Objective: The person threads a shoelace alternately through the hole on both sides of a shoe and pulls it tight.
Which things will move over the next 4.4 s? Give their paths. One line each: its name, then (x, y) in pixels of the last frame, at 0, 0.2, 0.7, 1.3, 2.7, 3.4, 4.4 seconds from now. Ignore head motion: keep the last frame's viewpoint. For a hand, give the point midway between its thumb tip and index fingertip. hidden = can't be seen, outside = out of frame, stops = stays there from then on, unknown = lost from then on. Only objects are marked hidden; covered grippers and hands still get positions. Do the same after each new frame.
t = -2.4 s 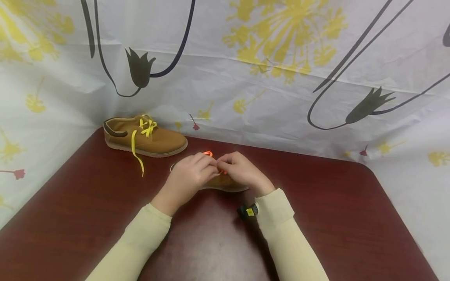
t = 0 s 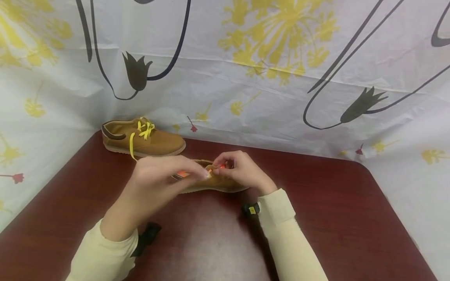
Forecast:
orange shoelace: (210, 172) (210, 174) (206, 174) (196, 174) (197, 180) (202, 171) (215, 167)
left hand: (210, 180) (212, 197) (212, 211) (215, 213) (216, 210) (183, 185) (211, 162)
right hand: (218, 171) (218, 171) (217, 164) (196, 167) (181, 174) (200, 148) (220, 145)

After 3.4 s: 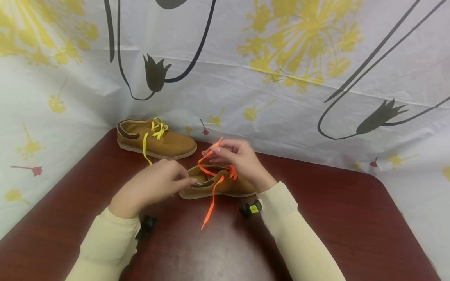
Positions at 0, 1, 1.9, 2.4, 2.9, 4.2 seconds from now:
orange shoelace: (215, 175) (227, 171) (226, 172) (225, 173) stops
left hand: (195, 187) (223, 166) stops
right hand: (214, 151) (233, 149) (230, 159) (229, 168) (230, 174) (226, 169)

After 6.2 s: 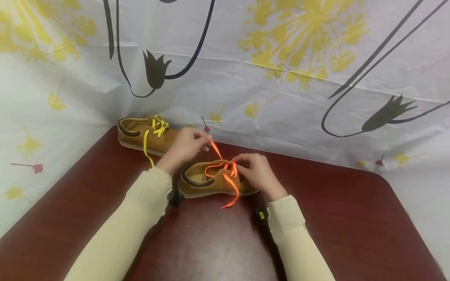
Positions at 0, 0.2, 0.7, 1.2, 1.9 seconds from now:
left hand: (215, 140) (211, 132) (200, 113) (188, 104) (177, 131)
right hand: (236, 164) (236, 165) (236, 165) (236, 166) (249, 174)

